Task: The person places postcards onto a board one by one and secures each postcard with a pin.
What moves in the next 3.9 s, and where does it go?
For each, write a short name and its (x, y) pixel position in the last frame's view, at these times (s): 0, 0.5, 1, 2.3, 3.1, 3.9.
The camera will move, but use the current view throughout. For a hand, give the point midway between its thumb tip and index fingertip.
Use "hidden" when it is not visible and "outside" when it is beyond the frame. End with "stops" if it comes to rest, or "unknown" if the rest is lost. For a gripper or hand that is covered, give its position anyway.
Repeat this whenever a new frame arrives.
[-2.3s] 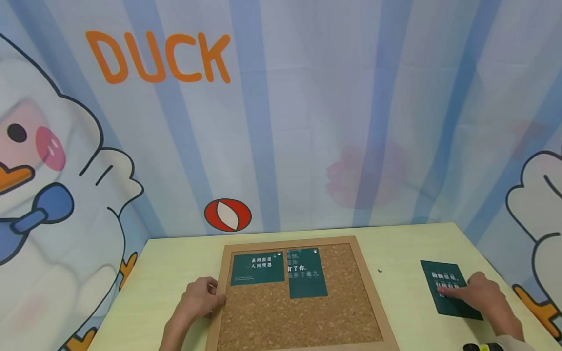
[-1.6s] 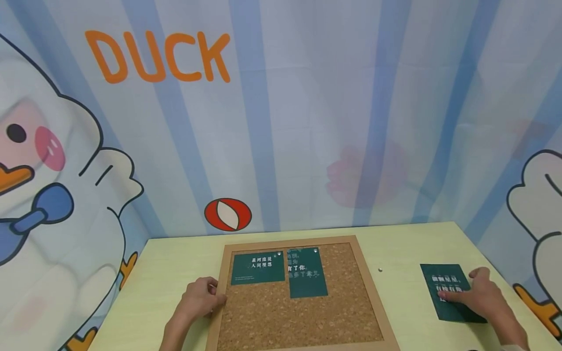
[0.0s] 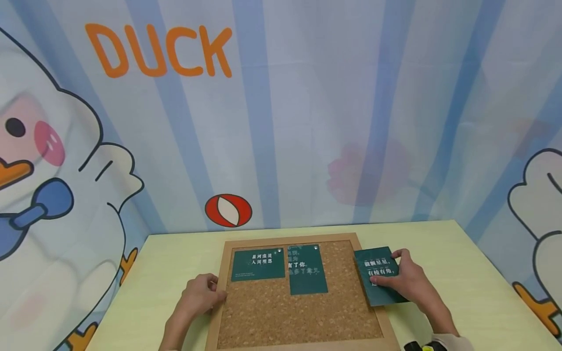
dark green postcard with three lines of white text: (381, 276) (364, 286) (353, 291) (350, 299) stops
right hand: (374, 259) (358, 268) (348, 273) (344, 282) (343, 287) (343, 287)

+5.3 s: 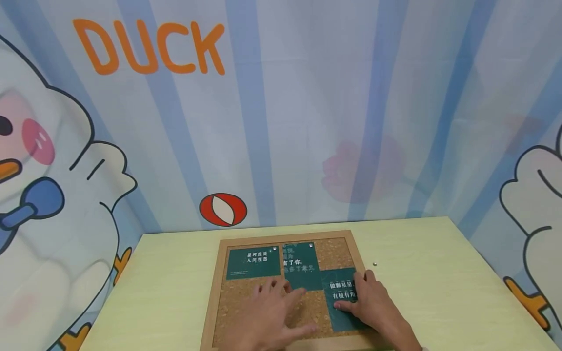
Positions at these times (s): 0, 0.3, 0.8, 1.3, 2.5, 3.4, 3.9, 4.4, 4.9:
small silver pushpin: (375, 264) (375, 264) (375, 264) (375, 264) hidden (359, 271) (355, 271) stops
left hand: (308, 296) (328, 315) (330, 321) stops
right hand: (338, 283) (338, 282) (338, 282) (340, 280) (364, 261) (353, 265) (349, 265) stops

